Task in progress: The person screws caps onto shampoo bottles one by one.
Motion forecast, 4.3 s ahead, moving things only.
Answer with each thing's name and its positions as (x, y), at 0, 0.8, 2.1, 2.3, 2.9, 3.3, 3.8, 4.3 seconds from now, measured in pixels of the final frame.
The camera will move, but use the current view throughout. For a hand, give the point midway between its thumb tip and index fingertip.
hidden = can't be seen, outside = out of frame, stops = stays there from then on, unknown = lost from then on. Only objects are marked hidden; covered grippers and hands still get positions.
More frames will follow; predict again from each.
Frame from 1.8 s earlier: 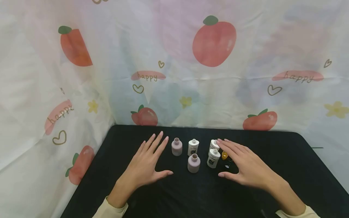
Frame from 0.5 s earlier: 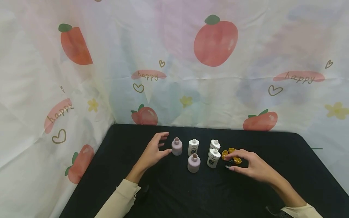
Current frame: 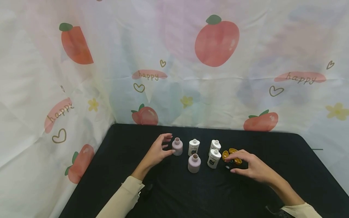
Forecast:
pale pink shampoo bottle: (177, 147) (177, 147) (178, 146) (177, 146) (176, 148) (173, 146) (171, 144) (169, 142)
black screw cap: (228, 166) (228, 166) (228, 166) (228, 166) (229, 164) (230, 162) (230, 159) (230, 155)
right hand: (234, 165) (233, 166) (231, 166) (231, 167) (232, 164) (233, 162) (234, 159) (235, 154)

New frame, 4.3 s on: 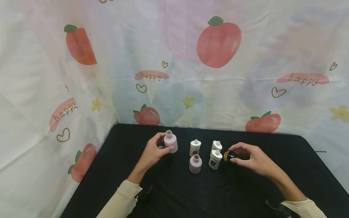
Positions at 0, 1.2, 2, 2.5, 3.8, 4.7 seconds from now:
pale pink shampoo bottle: (171, 142) (172, 141) (177, 144) (181, 146) (193, 151) (195, 153)
black screw cap: (231, 156) (225, 144) (218, 140) (213, 138) (203, 138) (200, 137)
left hand: (177, 141) (178, 140) (183, 143) (187, 145) (199, 150) (201, 151)
right hand: (236, 155) (229, 144) (223, 139) (219, 138) (211, 139) (208, 138)

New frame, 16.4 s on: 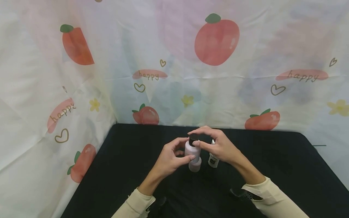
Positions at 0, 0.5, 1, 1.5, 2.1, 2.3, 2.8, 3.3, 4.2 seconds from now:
pale pink shampoo bottle: (192, 151) (191, 150) (190, 148) (190, 149) (189, 149) (190, 150) (190, 152) (189, 153) (184, 155)
black screw cap: (194, 139) (193, 138) (193, 137) (193, 139) (192, 141) (191, 143) (191, 146) (189, 147) (185, 148)
left hand: (198, 147) (198, 146) (198, 145) (197, 146) (197, 147) (197, 148) (197, 146) (197, 149) (192, 154)
right hand: (198, 139) (197, 138) (197, 137) (198, 139) (197, 142) (197, 143) (196, 145) (195, 146) (189, 147)

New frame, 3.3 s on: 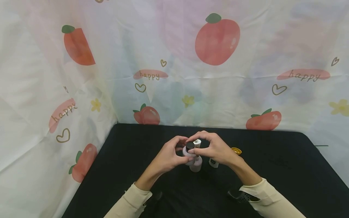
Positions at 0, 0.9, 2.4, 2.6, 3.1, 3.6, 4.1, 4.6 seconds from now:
pale pink shampoo bottle: (189, 153) (185, 155) (168, 158) (166, 158) (161, 159) (159, 159) (157, 162) (157, 164)
black screw cap: (190, 147) (186, 147) (168, 151) (166, 152) (160, 152) (158, 152) (154, 155) (154, 155)
left hand: (197, 149) (193, 153) (176, 156) (174, 157) (169, 157) (166, 157) (163, 159) (164, 156)
right hand: (196, 146) (190, 147) (173, 151) (171, 152) (166, 152) (164, 152) stops

